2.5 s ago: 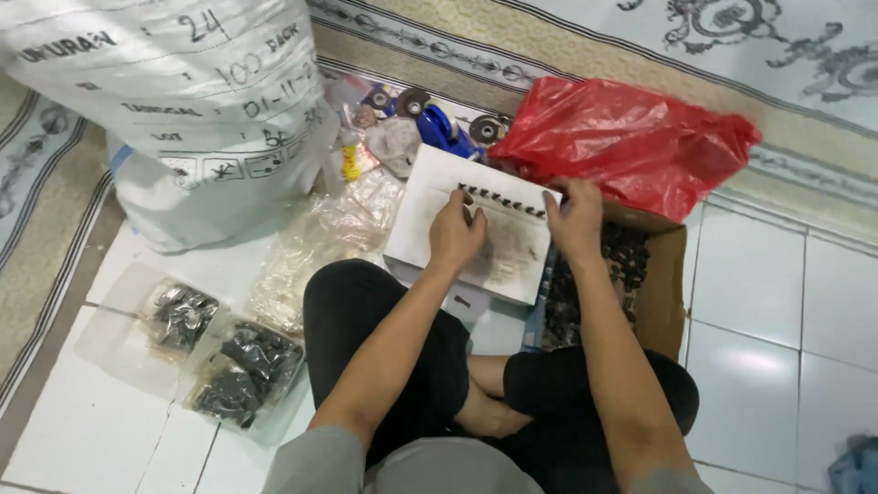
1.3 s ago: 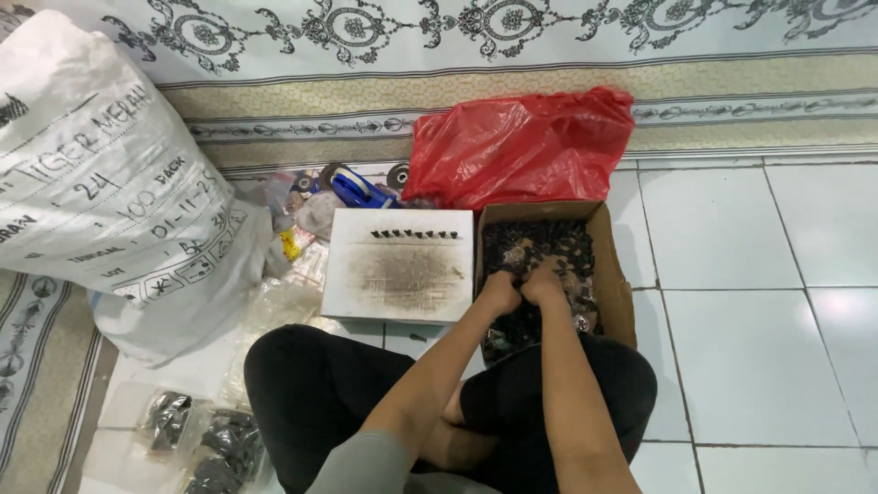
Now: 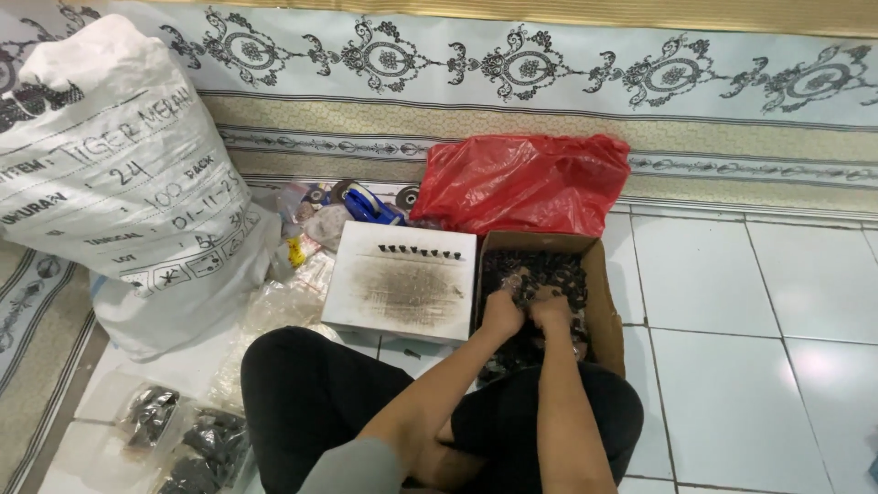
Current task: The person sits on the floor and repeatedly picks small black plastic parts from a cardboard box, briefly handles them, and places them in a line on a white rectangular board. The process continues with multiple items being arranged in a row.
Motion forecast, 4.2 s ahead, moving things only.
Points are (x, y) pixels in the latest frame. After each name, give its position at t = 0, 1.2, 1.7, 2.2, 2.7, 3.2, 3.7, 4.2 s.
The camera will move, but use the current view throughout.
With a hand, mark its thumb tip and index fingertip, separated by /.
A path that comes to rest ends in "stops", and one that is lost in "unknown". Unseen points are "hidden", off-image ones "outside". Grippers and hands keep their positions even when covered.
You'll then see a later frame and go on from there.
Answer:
small black plastic part: hidden (427, 304) (423, 306) (395, 280) (365, 245) stops
left hand: (519, 303)/(522, 307) (419, 305)/(423, 298) (414, 307)/(419, 300) (388, 281)/(393, 274) (356, 280)/(351, 258) (372, 276)/(363, 254) (374, 275)/(368, 256) (377, 279)/(369, 259)
right hand: (536, 308)/(535, 318) (435, 305)/(435, 305) (429, 309)/(432, 306) (395, 281)/(400, 276) (368, 247)/(368, 243) (373, 248)/(373, 244) (372, 248)/(371, 239) (449, 270)/(452, 264)

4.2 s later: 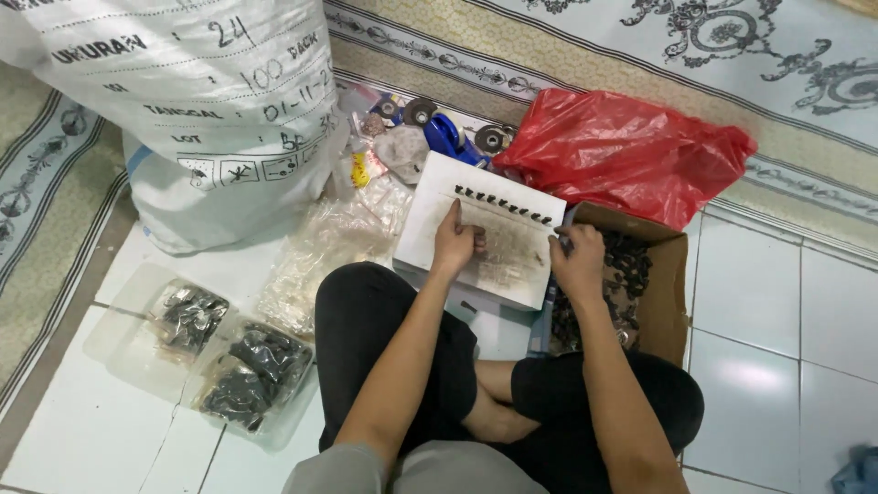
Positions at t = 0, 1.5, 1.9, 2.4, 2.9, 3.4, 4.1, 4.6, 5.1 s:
left hand: (472, 229)/(460, 203) (534, 286)/(536, 273) (580, 274)/(581, 274) (589, 286)/(585, 281) (600, 288)/(595, 285) (590, 270)/(577, 266) (628, 258)/(622, 253) (625, 267)/(619, 260) (616, 259)/(609, 255)
right hand: (552, 237)/(556, 232) (608, 293)/(613, 285) (588, 292)/(584, 291) (592, 292)/(586, 297) (595, 282)/(591, 285) (599, 273)/(593, 279) (619, 256)/(617, 256) (622, 265)/(618, 265) (632, 267)/(627, 265)

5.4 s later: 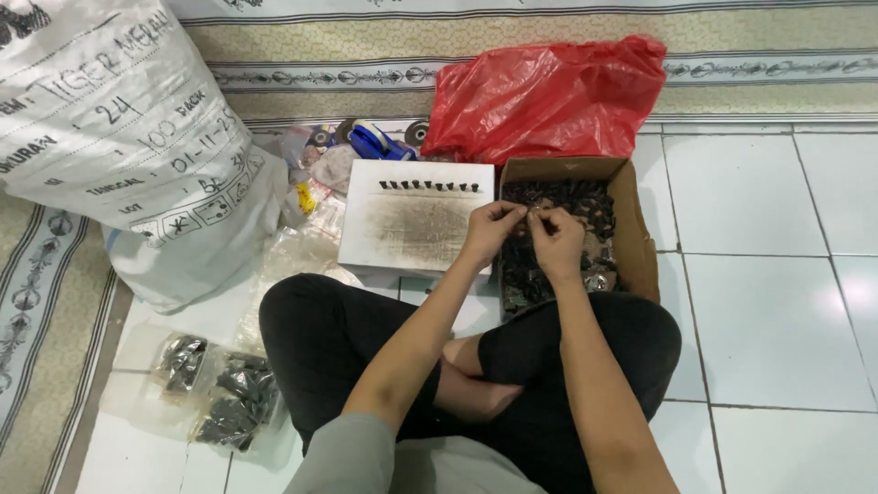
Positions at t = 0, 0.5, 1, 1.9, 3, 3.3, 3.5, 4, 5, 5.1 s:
small black plastic part: (528, 209) (426, 202) (357, 183) stops
left hand: (524, 209)/(524, 207) (414, 209)/(419, 199) (347, 199)/(343, 181) (356, 201)/(351, 184) (526, 248)/(524, 252) (525, 245)/(526, 245) (526, 244)/(528, 240) (449, 238)/(449, 222) (448, 212)/(446, 207) (444, 209)/(444, 205)
right hand: (532, 214)/(531, 214) (435, 203)/(437, 199) (362, 184)/(363, 181) (364, 186)/(364, 178) (536, 254)/(534, 246) (537, 235)/(540, 237) (529, 240)/(540, 242) (572, 229)/(578, 235) (527, 223)/(534, 222) (527, 214)/(528, 211)

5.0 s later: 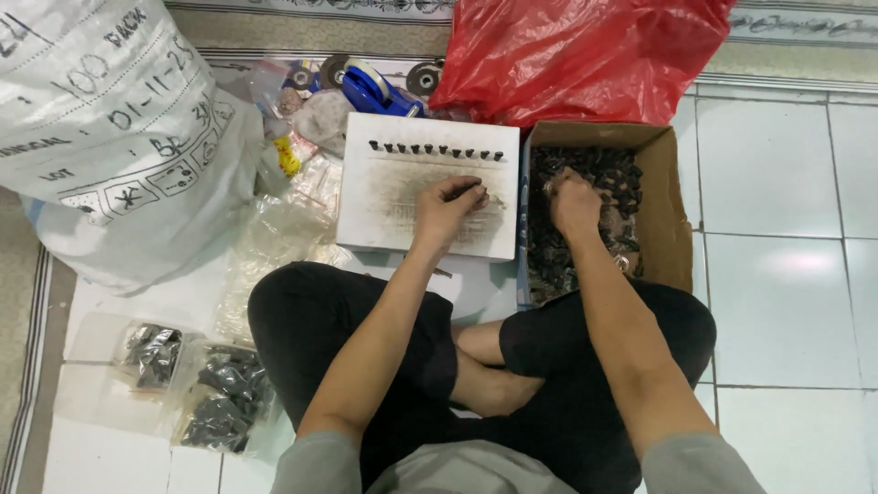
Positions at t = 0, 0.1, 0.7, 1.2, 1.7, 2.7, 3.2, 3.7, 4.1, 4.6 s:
small black plastic part: hidden hidden (481, 236) (469, 266) (470, 269) (505, 178) (497, 172) stops
left hand: (486, 187)/(482, 180) (481, 185)/(479, 177) (462, 224)/(465, 221) (468, 257)/(465, 251) (467, 266)/(469, 256) (487, 208)/(484, 178) (494, 203)/(490, 175) (493, 200)/(486, 175) (571, 218)/(573, 218) (559, 206)/(558, 209)
right hand: (557, 193)/(564, 192) (560, 185)/(560, 180) (489, 230)/(485, 231) (478, 269)/(476, 275) (478, 265)/(476, 270) (510, 179)/(507, 172) (502, 175)/(501, 170) (515, 178)/(513, 165) (588, 210)/(582, 197) (587, 219)/(587, 224)

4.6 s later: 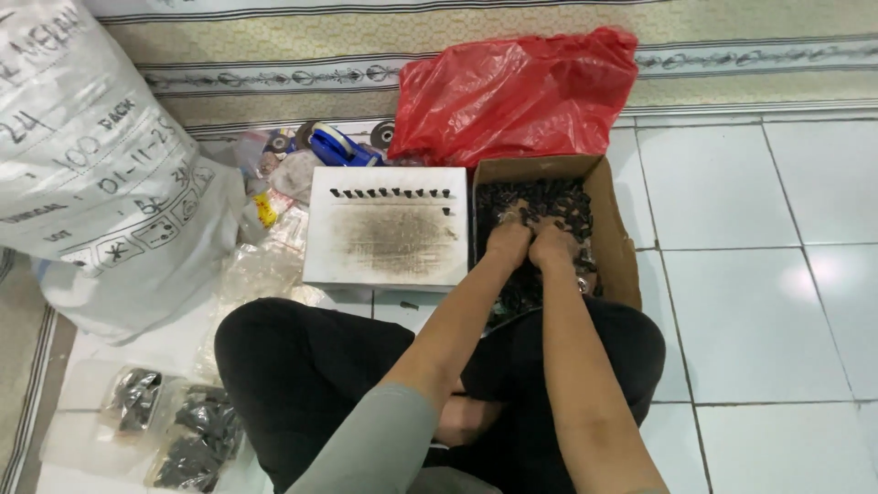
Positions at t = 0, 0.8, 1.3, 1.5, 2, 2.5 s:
small black plastic part: hidden hidden (499, 217) (414, 250) (376, 310) (380, 330)
left hand: (517, 238)/(518, 240) (526, 227)/(524, 227) (500, 224)/(502, 211) (418, 258)/(416, 239) (364, 321)/(364, 303) (367, 343)/(367, 329)
right hand: (542, 247)/(544, 252) (543, 234)/(544, 248) (546, 215)/(544, 219) (499, 245)/(495, 253) (395, 306)/(391, 311) (393, 327)/(395, 329)

